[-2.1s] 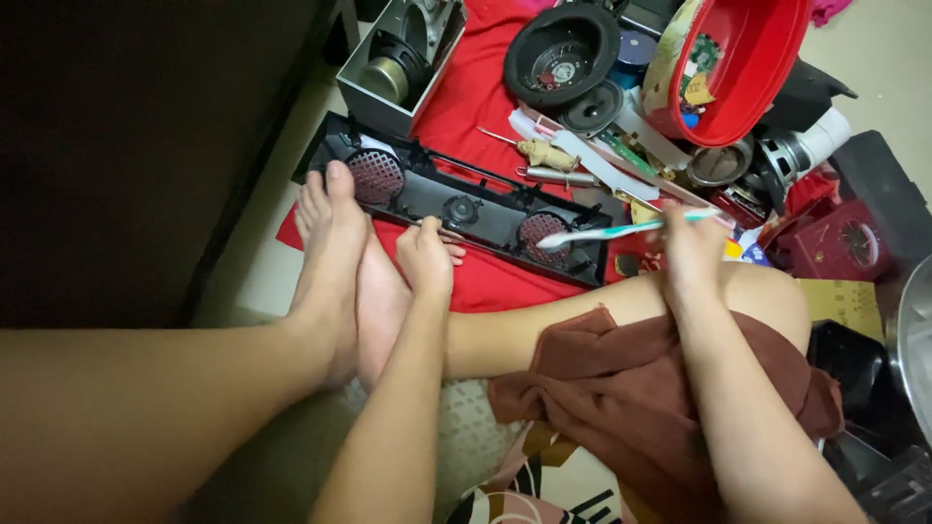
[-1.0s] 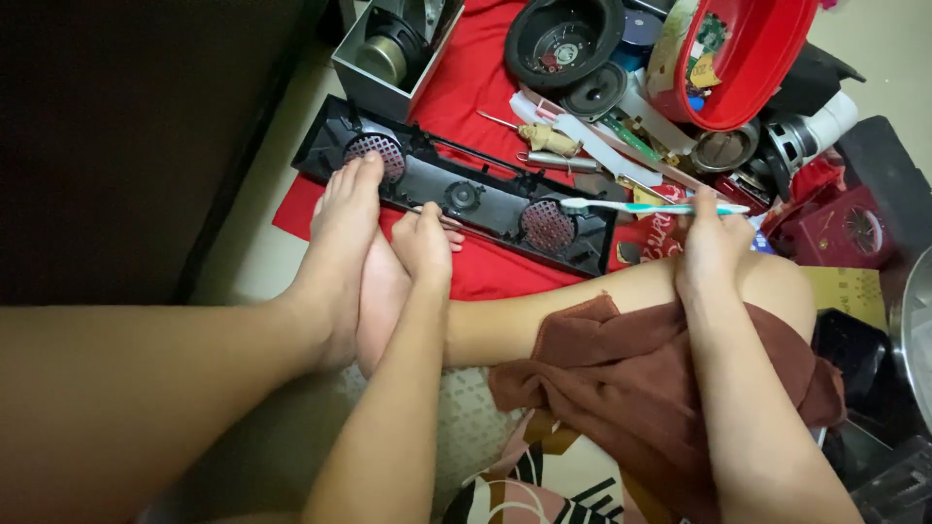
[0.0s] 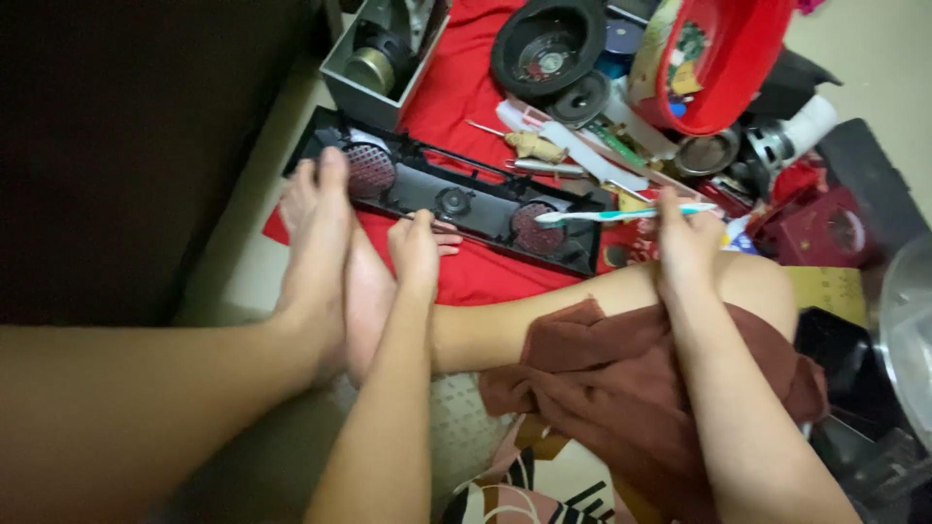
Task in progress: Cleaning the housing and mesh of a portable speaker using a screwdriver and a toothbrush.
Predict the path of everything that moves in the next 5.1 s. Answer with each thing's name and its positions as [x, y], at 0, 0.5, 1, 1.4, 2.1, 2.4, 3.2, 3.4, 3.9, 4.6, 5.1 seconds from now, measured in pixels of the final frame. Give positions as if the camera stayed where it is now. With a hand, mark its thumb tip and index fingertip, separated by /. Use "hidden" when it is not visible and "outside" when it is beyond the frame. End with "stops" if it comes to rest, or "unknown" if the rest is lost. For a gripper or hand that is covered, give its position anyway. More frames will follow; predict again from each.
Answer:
white and teal toothbrush: [626, 214] [615, 209] [596, 201] [618, 199] [557, 212] [544, 223] [578, 218] [584, 205] [575, 206] [579, 209] [498, 215]
left hand: [429, 218]/[439, 222] [413, 224]/[419, 237] [429, 237]/[423, 254] [452, 216]/[461, 222] [447, 220]/[448, 216] stops
right hand: [664, 188]/[654, 215] [637, 180]/[637, 185] [629, 172]/[624, 184] [655, 180]/[647, 188] [596, 192]/[588, 196] [570, 226]/[573, 218] [591, 211]/[596, 209] [620, 206]/[624, 204] [615, 206]/[618, 202] [629, 188]/[629, 204] [525, 223]/[530, 211]

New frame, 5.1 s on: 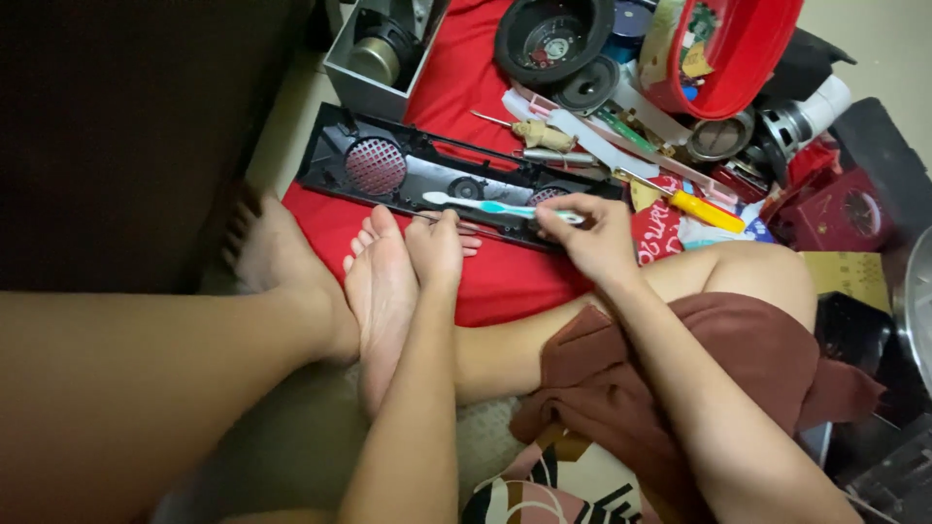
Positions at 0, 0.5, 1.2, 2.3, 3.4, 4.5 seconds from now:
white and teal toothbrush: [504, 208] [531, 199] [540, 194] [522, 197] [530, 189] [565, 190]
right hand: [532, 215]/[537, 203] [547, 209]/[556, 203] [560, 205]/[571, 197] [546, 205]/[553, 195] [559, 197]/[566, 186] [609, 185]/[610, 183]

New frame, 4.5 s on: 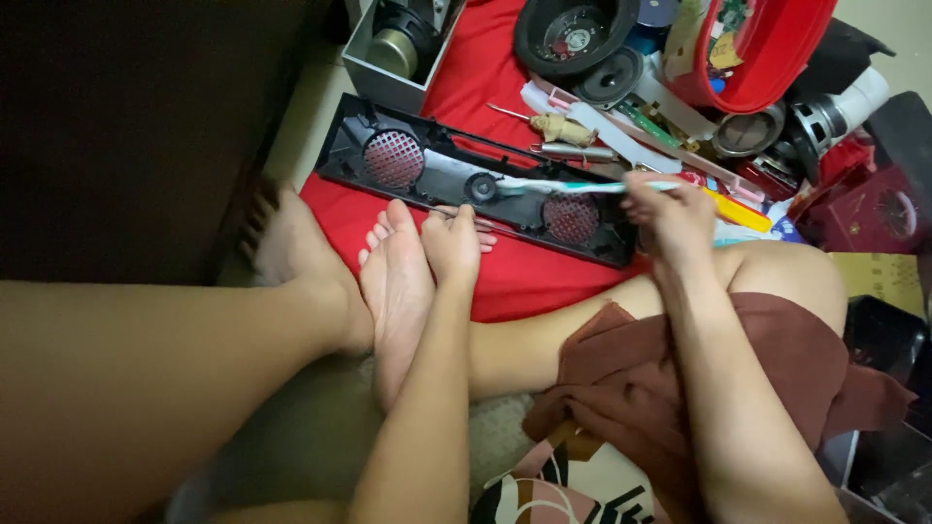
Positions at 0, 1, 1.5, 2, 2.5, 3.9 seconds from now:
white and teal toothbrush: [585, 186] [608, 192] [600, 193] [570, 197] [575, 203] [574, 208]
right hand: [631, 181]/[633, 179] [623, 169]/[618, 186] [626, 180]/[624, 191] [594, 187]/[600, 210] [600, 194]/[599, 201] [577, 193]/[572, 201]

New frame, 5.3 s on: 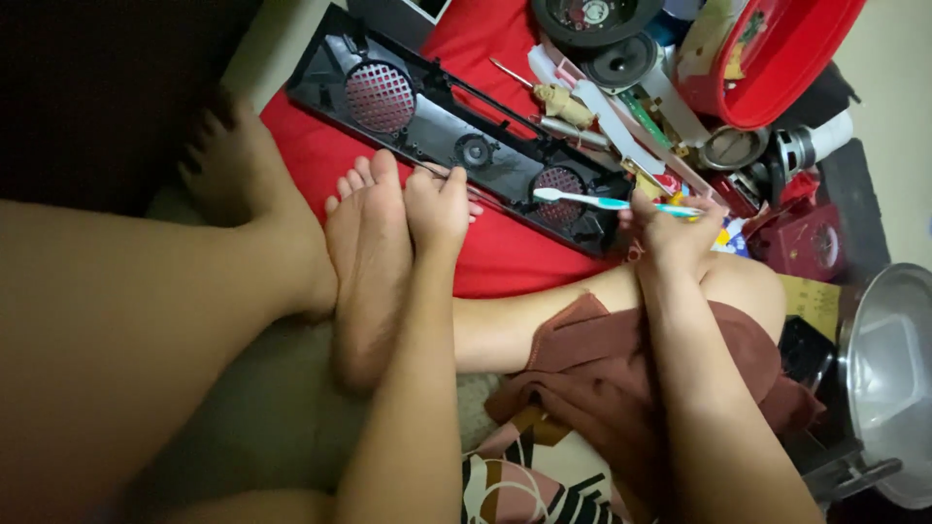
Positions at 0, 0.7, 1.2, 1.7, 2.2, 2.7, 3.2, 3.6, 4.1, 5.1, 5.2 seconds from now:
white and teal toothbrush: [616, 204] [610, 216] [606, 219] [613, 223] [629, 213] [652, 216] [676, 207] [665, 220] [684, 203] [650, 227] [677, 199]
right hand: [636, 192]/[681, 200] [637, 231]/[643, 236] [624, 229]/[628, 238] [622, 229]/[637, 244] [636, 216]/[653, 243] [661, 218]/[686, 240] [700, 217]/[703, 207] [674, 231]/[684, 233] [685, 199]/[692, 221] [653, 233]/[676, 241] [681, 196]/[697, 225]

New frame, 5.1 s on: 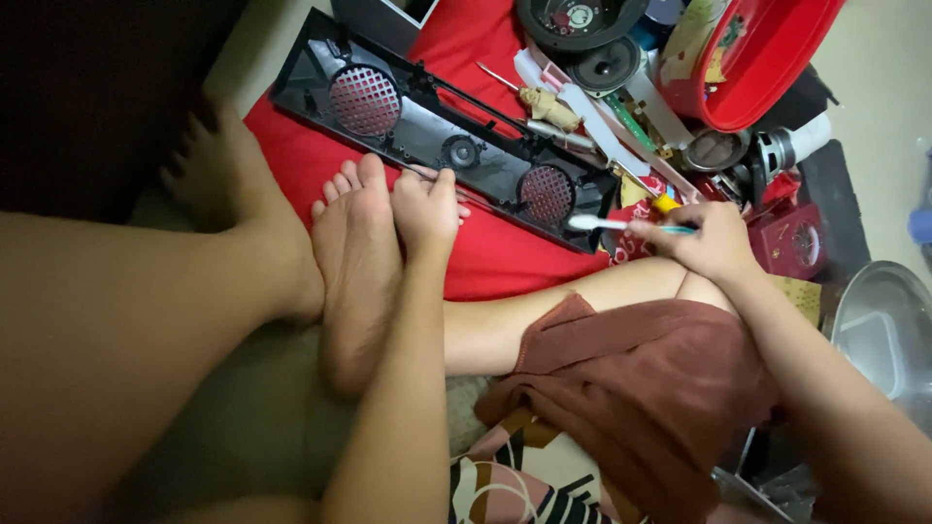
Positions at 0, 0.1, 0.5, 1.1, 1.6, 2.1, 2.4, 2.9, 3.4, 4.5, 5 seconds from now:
white and teal toothbrush: [635, 226] [661, 197] [645, 191] [623, 187] [601, 220] [653, 175] [604, 211] [599, 219] [607, 207] [560, 205] [580, 187]
right hand: [638, 231]/[660, 239] [664, 195]/[681, 223] [652, 199]/[671, 217] [634, 199]/[657, 217] [616, 221]/[646, 241] [655, 186]/[672, 210] [613, 215]/[644, 234] [607, 224]/[639, 235] [613, 217]/[639, 225] [592, 220]/[608, 222] [610, 190]/[617, 209]

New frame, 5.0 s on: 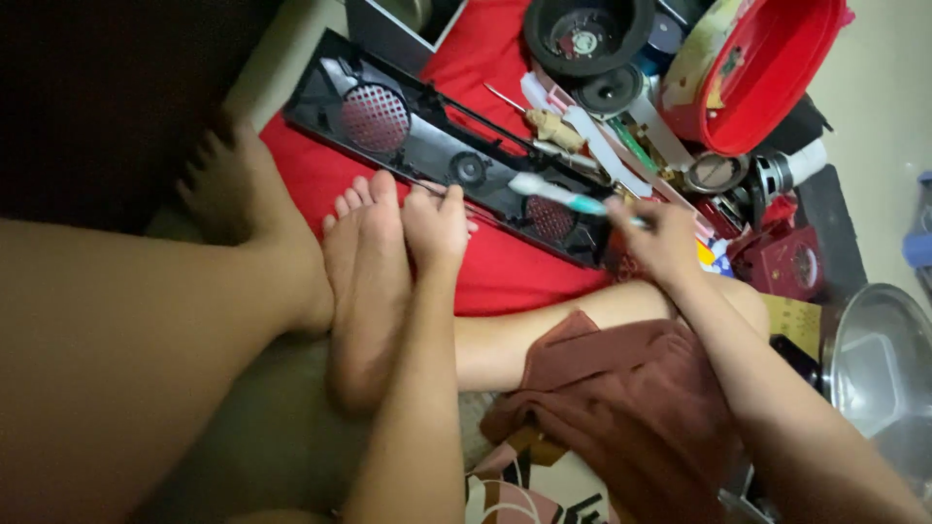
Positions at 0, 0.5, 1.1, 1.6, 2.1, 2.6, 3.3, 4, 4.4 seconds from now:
white and teal toothbrush: [582, 204] [561, 215] [556, 200] [575, 167] [532, 187] [536, 201] [552, 160] [532, 180] [552, 171]
black speaker housing with mesh grilles: [465, 163] [467, 162] [467, 158] [505, 171] [509, 169] stops
left hand: [451, 193]/[453, 196] [455, 194]/[454, 196] [433, 176]/[453, 192] [472, 187]/[488, 230] [427, 175]/[470, 223] [434, 166]/[469, 207] stops
right hand: [612, 206]/[620, 224] [601, 203]/[613, 243] [599, 213]/[600, 219] [626, 175]/[627, 184] [572, 192]/[578, 202] [567, 202]/[577, 208] [574, 187]/[583, 176] [555, 191]/[578, 205] [581, 172]/[595, 202]

